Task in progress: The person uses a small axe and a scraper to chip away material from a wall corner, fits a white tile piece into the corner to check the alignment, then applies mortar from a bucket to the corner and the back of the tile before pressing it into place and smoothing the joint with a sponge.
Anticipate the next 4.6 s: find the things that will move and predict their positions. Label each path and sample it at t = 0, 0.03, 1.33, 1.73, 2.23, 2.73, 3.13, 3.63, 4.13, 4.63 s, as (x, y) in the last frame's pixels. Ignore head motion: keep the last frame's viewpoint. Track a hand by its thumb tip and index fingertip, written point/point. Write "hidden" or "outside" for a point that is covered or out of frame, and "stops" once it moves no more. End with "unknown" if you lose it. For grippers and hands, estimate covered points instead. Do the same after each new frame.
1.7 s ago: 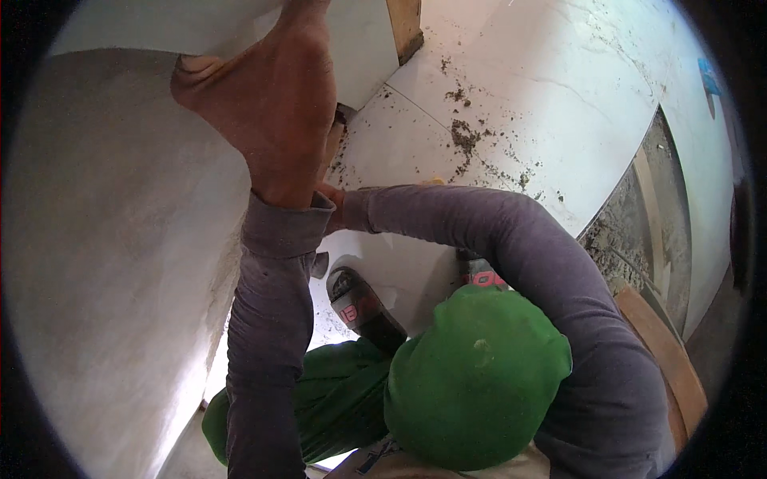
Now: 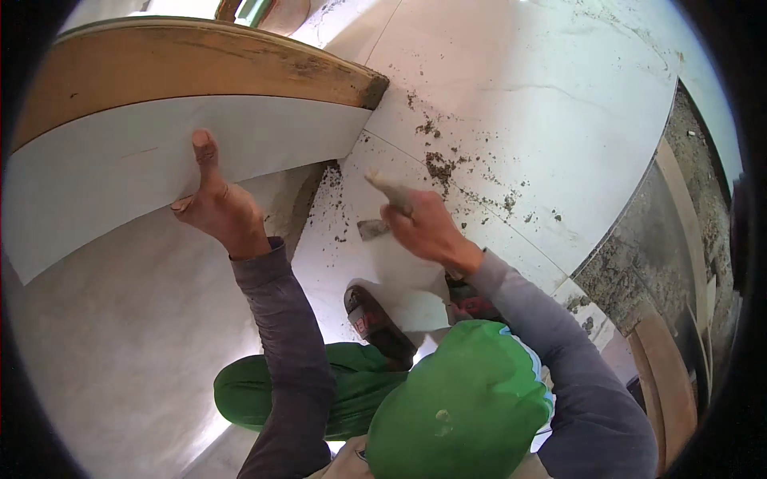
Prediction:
small axe with wooden handle: (401, 200) (407, 197) (531, 118) (547, 122) (533, 122) (533, 122) (533, 122) (553, 124) (547, 151) (547, 148)
white tile piece: (168, 162) (168, 159) (125, 159) (123, 152) (149, 161) (202, 157) (220, 143) (225, 151) (191, 217) (186, 230)
left hand: (207, 131)/(184, 135) (207, 131)/(185, 135) (216, 131)/(193, 139) (227, 132)/(205, 134) (215, 116)/(202, 122) (262, 120)/(245, 124) (262, 131)/(240, 135) (258, 147)/(244, 151) (239, 205)/(207, 201) (235, 213)/(213, 206)
right hand: (386, 218)/(394, 210) (384, 208)/(392, 206) (518, 122)/(525, 123) (531, 117)/(546, 103) (288, 96)/(291, 1) (357, 106)/(354, 47) (380, 108)/(376, 62) (555, 142)/(578, 122) (547, 160)/(559, 157) (549, 157)/(564, 143)

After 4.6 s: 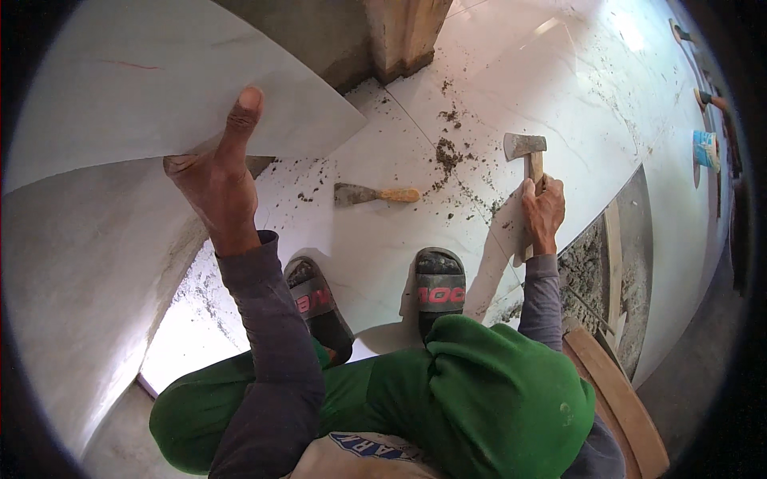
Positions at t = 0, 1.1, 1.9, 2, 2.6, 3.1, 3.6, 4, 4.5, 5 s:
small axe with wooden handle: (536, 174) (543, 187) (508, 193) (510, 192) (487, 181) (471, 126) (480, 114) (457, 140) (464, 127) (459, 111)
scraper with wooden handle: (376, 194) (386, 193) (418, 125) (423, 117) (419, 96) (419, 85) (419, 82) (416, 90) (396, 88) (397, 79)
white tile piece: (168, 90) (184, 111) stops
left hand: (259, 97)/(210, 83) (395, 194)/(384, 216) (421, 122)/(432, 121) (424, 112)/(434, 111) (402, 88)/(414, 86) (399, 78)/(415, 82) (403, 84)/(417, 80) (392, 86)/(403, 86) (374, 81)/(393, 84) (360, 76)/(383, 74)
right hand: (530, 181)/(542, 175) (516, 207)/(540, 198) (500, 189)/(498, 196) (499, 191)/(498, 194) (471, 185)/(475, 169) (440, 157)/(461, 129) (444, 144)/(465, 117) (431, 169)/(447, 134) (430, 161)/(451, 122) (431, 145)/(444, 114)

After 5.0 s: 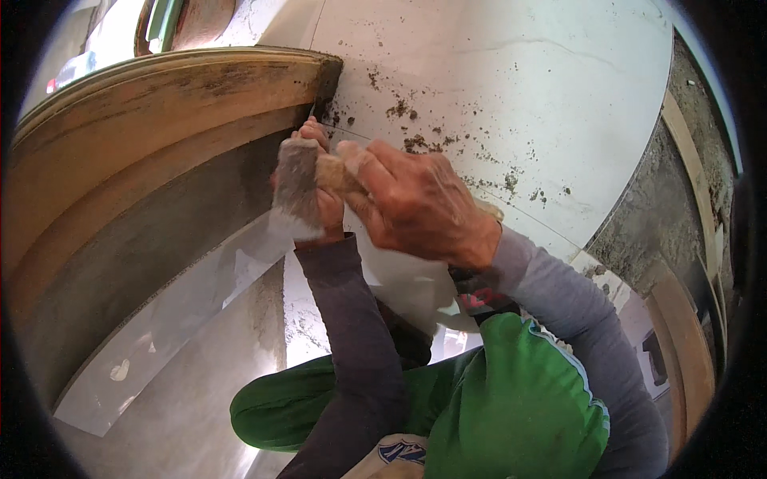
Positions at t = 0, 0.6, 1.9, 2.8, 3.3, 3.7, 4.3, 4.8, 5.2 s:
small axe with wooden handle: (331, 177) (307, 177) (348, 201) (403, 200) (450, 196) (429, 209) (358, 161) (385, 204) (354, 191)
scraper with wooden handle: (309, 126) (297, 134) (310, 141) (353, 138) (345, 127) (340, 128) (329, 129) (328, 135) (312, 137)
left hand: (282, 145)/(301, 123) (281, 155)/(302, 120) (287, 145)/(309, 123) (337, 141)/(359, 127) (327, 132)/(342, 116) (319, 134)/(331, 119) (321, 131)/(332, 118) (313, 139)/(327, 122) (299, 140)/(310, 127)
right hand: (363, 192)/(356, 150) (345, 179)/(332, 133) (370, 218)/(354, 164) (408, 216)/(403, 174) (440, 212)/(445, 175) (407, 213)/(411, 172) (378, 176)/(359, 140) (387, 213)/(378, 176) (360, 200)/(335, 164)

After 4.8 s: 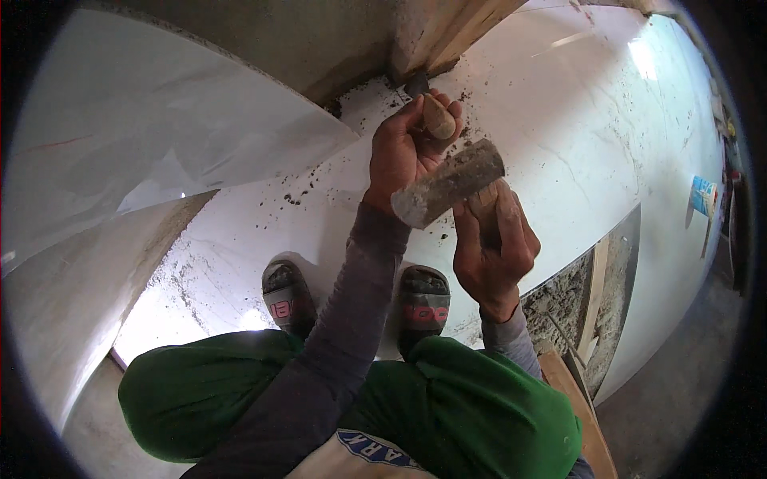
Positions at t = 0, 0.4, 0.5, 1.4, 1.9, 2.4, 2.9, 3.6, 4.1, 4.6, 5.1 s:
small axe with wooden handle: (475, 195) (482, 171) (468, 141) (469, 146) (464, 175) (470, 187) (465, 159) (467, 158) (458, 110) (505, 206) (500, 204)
scraper with wooden handle: (431, 108) (435, 100) (434, 91) (432, 99) (432, 111) (429, 107) (427, 105) (431, 103) (432, 116) (433, 128) (429, 124)
left hand: (417, 99)/(439, 98) (417, 90)/(444, 92) (416, 88)/(442, 91) (419, 93)/(441, 97) (414, 99)/(439, 105) (419, 100)/(438, 107) (407, 98)/(430, 97) (414, 92)/(440, 96) (428, 102)/(427, 80) (440, 126)/(450, 128) (429, 124)/(441, 122)
right hand: (464, 203)/(493, 173) (468, 179)/(498, 145) (464, 163)/(494, 130) (460, 172)/(487, 146) (450, 183)/(473, 152) (448, 177)/(477, 144) (450, 160)/(473, 132) (457, 172)/(482, 144) (457, 128)/(472, 107) (492, 195)/(500, 181) (487, 205)/(497, 191)

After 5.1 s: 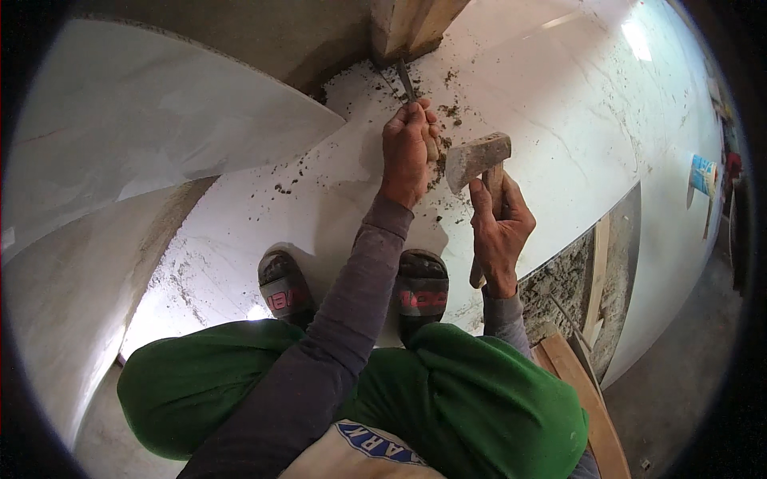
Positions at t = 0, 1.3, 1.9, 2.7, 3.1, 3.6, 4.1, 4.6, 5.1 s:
small axe with wooden handle: (493, 182) (473, 172) (469, 202) (475, 168) (474, 195) (479, 189) (472, 187) (469, 199) (473, 181)
right hand: (479, 183)/(489, 169) (472, 186)/(470, 177) (469, 206)/(467, 195) (470, 185)/(471, 177) (472, 194)/(476, 187) (479, 187)/(481, 181) (474, 199)/(467, 186) (466, 201)/(470, 193) (467, 180)/(474, 173)

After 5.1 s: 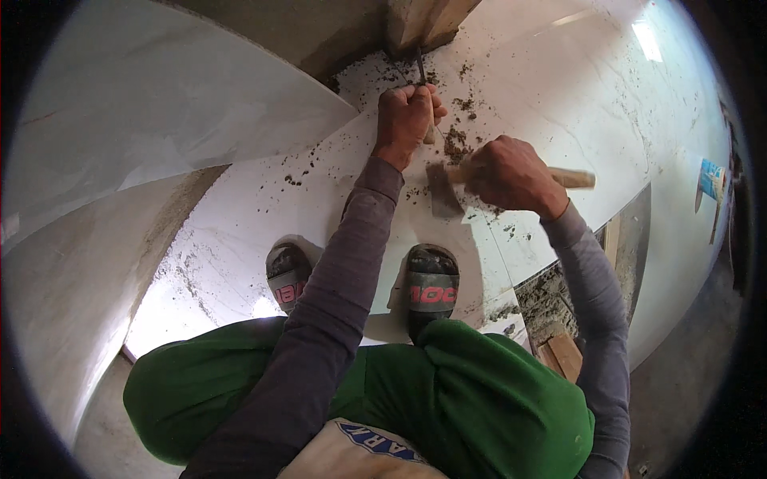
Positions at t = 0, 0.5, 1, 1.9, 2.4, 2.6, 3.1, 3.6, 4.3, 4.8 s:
small axe with wooden handle: (485, 176) (480, 183) (478, 207) (472, 225) (472, 225) (470, 226) (470, 228) (468, 231) (462, 215) (454, 208)
scraper with wooden handle: (425, 96) (424, 95) (418, 96) (407, 101) (410, 95) (407, 92) (408, 95) (404, 105) (398, 91) (395, 88)
left hand: (426, 87)/(437, 92) (425, 90)/(434, 94) (421, 92)/(430, 97) (412, 97)/(419, 105) (411, 89)/(421, 103) (411, 90)/(421, 108) (410, 92)/(421, 102) (405, 100)/(419, 111) (396, 91)/(407, 99) (398, 87)/(406, 91)
right hand: (480, 175)/(487, 168) (479, 193)/(474, 180) (473, 216)/(470, 199) (468, 237)/(463, 216) (466, 237)/(462, 218) (465, 238)/(462, 220) (463, 240)/(465, 227) (462, 242)/(460, 222) (454, 226)/(456, 214) (451, 220)/(450, 209)

